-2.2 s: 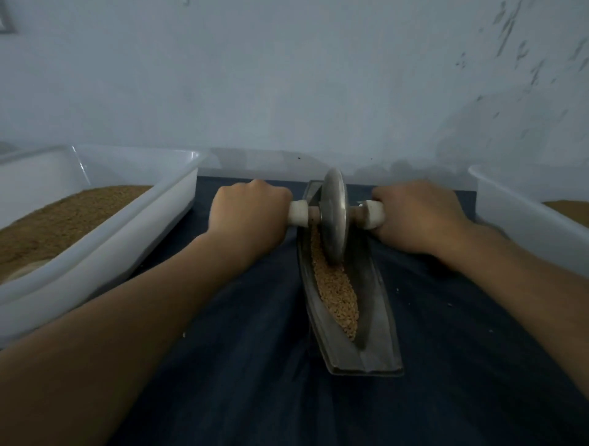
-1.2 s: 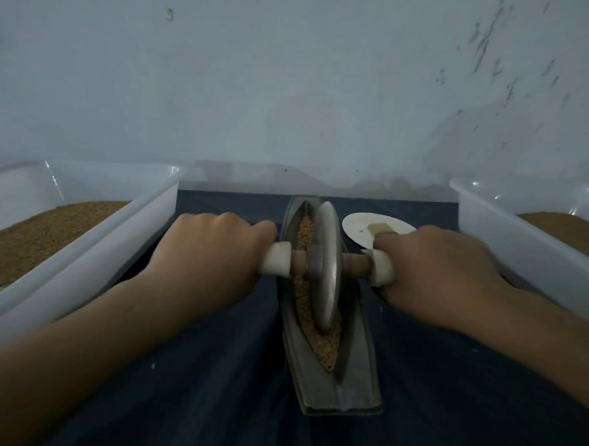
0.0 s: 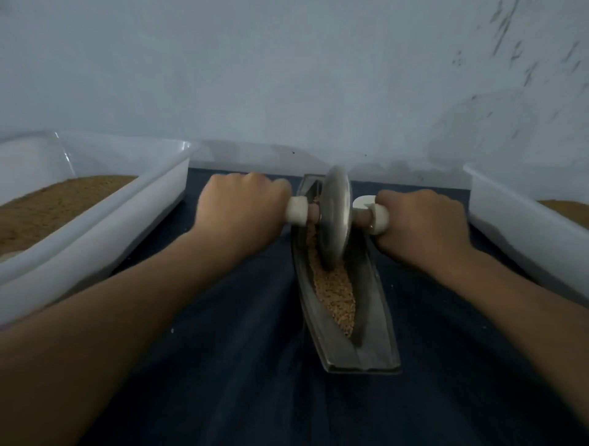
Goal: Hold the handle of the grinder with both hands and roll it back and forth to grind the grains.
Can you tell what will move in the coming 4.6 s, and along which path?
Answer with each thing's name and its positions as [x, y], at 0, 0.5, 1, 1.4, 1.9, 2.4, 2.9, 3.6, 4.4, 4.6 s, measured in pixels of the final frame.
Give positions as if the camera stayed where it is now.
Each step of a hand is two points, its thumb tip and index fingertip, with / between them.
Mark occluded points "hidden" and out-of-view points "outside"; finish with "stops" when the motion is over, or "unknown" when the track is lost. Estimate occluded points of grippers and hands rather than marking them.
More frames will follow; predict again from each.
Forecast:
metal grinding wheel with handles: [335, 216] [331, 228] [327, 224] [345, 240] [340, 236] [328, 234] [335, 223] [331, 236] [329, 201] [328, 240]
left hand: [276, 212]/[268, 209] [277, 233]/[268, 222] [277, 241]/[267, 232] [270, 235]/[262, 229] [276, 228]/[264, 223] [275, 246]/[266, 240] [278, 224]/[271, 219] [278, 243]/[266, 236] [288, 203]/[284, 197] [273, 263]/[276, 250]
right hand: [372, 228]/[386, 221] [375, 229]/[389, 221] [383, 231]/[395, 223] [389, 257]/[399, 248] [391, 252]/[403, 243] [391, 238]/[402, 232] [381, 237]/[389, 233] [391, 244]/[405, 234] [363, 212]/[377, 212] [394, 248]/[410, 241]

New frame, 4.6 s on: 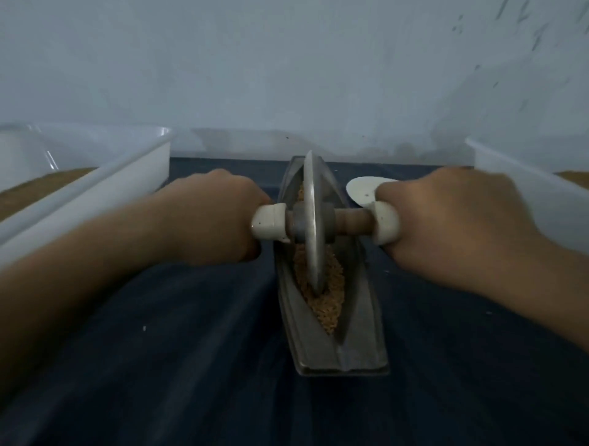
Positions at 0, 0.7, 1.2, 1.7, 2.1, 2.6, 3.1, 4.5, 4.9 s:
metal grinding wheel with handles: [314, 223] [314, 186] [312, 190] [319, 203] [326, 221] [324, 213] [319, 222] [316, 185] [319, 179]
left hand: [253, 250]/[259, 236] [264, 183]/[259, 183] [264, 192]/[257, 191] [262, 193]/[261, 190] [252, 221]/[245, 210] [247, 211]/[248, 205] [251, 237]/[245, 227] [257, 188]/[254, 183] [261, 177]/[260, 172]
right hand: [388, 228]/[405, 220] [360, 194]/[373, 187] [359, 196]/[373, 187] [368, 206]/[384, 197] [393, 226]/[407, 220] [387, 225]/[393, 215] [384, 220]/[396, 210] [362, 197]/[372, 194] [353, 192]/[366, 189]

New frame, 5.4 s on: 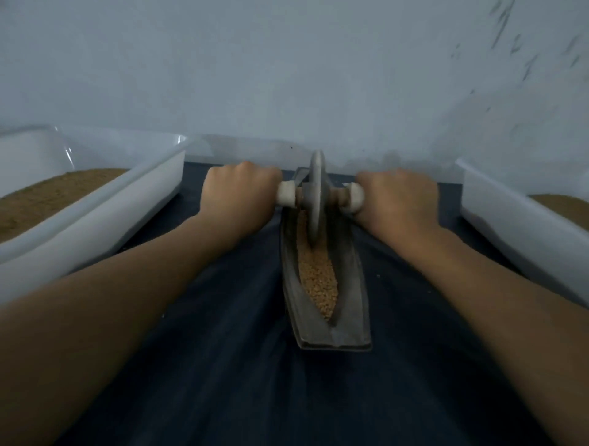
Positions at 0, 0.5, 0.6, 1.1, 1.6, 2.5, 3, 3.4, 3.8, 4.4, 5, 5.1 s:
metal grinding wheel with handles: [317, 196] [322, 212] [318, 192] [316, 195] [310, 195] [322, 227] [321, 225] [320, 208] [317, 193] [324, 200] [317, 215] [324, 228]
left hand: [268, 195]/[264, 191] [260, 205]/[258, 201] [270, 187]/[268, 182] [268, 191]/[266, 189] [267, 198]/[260, 198] [257, 224]/[254, 217] [259, 221]/[257, 218] [275, 209]/[272, 205] [271, 187]/[267, 185] [275, 190]/[274, 187] [257, 222]/[254, 219] [250, 225]/[247, 222]
right hand: [357, 204]/[365, 203] [359, 215]/[370, 214] [347, 200]/[358, 200] [351, 203]/[362, 198] [355, 195]/[359, 191] [379, 232]/[390, 226] [381, 238]/[384, 227] [359, 214]/[368, 211] [347, 202]/[358, 201] [361, 213]/[368, 213] [369, 222]/[377, 220] [374, 240]/[384, 235]

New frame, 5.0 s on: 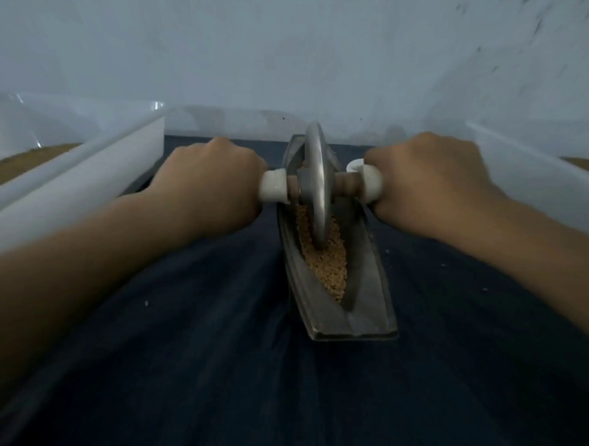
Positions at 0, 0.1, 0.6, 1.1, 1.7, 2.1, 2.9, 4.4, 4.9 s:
metal grinding wheel with handles: [318, 185] [326, 198] [326, 199] [320, 189] [333, 202] [314, 166] [326, 188] [330, 197] [317, 194]
left hand: [250, 195]/[247, 191] [243, 199]/[238, 194] [243, 206]/[242, 200] [253, 197]/[249, 192] [242, 195]/[245, 188] [260, 173]/[257, 169] [255, 185]/[243, 180] [254, 208]/[242, 201] [257, 210]/[247, 202]
right hand: [376, 191]/[387, 188] [384, 210]/[396, 203] [389, 210]/[402, 202] [381, 199]/[390, 192] [389, 212]/[402, 198] [362, 176]/[371, 169] [375, 181]/[387, 179] [377, 201]/[392, 197] [379, 198]/[390, 194]

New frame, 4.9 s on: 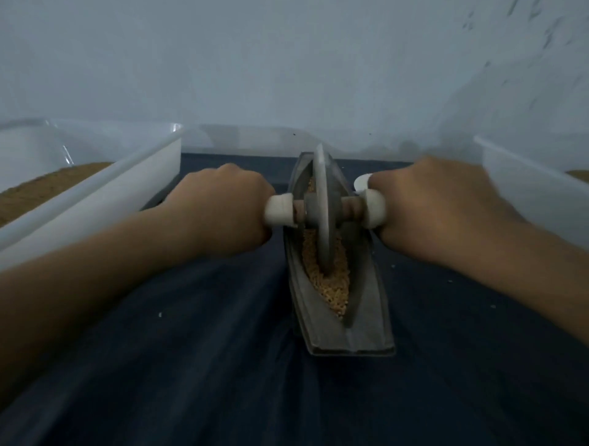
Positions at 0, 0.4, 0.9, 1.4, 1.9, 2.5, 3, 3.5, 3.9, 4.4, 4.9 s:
metal grinding wheel with handles: [323, 210] [331, 182] [315, 182] [320, 174] [321, 178] [321, 185] [330, 182] [328, 178] [323, 170] [324, 171] [324, 175]
left hand: [265, 225]/[256, 217] [274, 182]/[269, 180] [270, 195]/[266, 193] [273, 193]/[268, 186] [271, 181]/[266, 178] [272, 194]/[267, 190] [269, 176]/[269, 175] [278, 172]/[279, 167] [277, 177]/[273, 169] [277, 176]/[271, 169] [276, 179]/[270, 173]
right hand: [383, 213]/[394, 210] [375, 197]/[384, 195] [364, 185]/[368, 178] [367, 180]/[375, 172] [362, 184]/[368, 174] [367, 187]/[376, 180] [368, 192]/[379, 188] [361, 187]/[370, 180] [363, 179]/[370, 173] [363, 182]/[372, 178] [354, 184]/[369, 181]

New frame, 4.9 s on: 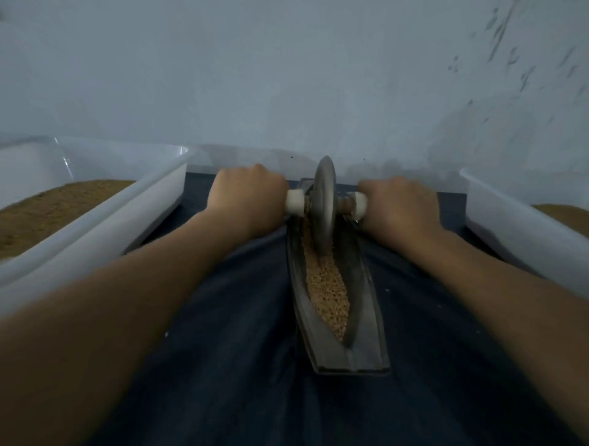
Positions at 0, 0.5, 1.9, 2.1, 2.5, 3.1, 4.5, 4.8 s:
metal grinding wheel with handles: [323, 204] [321, 206] [329, 246] [325, 206] [330, 231] [324, 199] [344, 247] [327, 201]
left hand: [279, 206]/[272, 200] [279, 208]/[272, 204] [262, 242]/[256, 239] [278, 198]/[274, 199] [260, 227]/[260, 224] [280, 202]/[275, 196] [256, 241]/[258, 234] [279, 189]/[279, 186]
right hand: [351, 213]/[364, 211] [363, 212]/[368, 207] [383, 240]/[398, 239] [356, 218]/[372, 221] [369, 230]/[385, 235] [356, 215]/[369, 213] [382, 258]/[395, 247] [356, 214]/[369, 216]

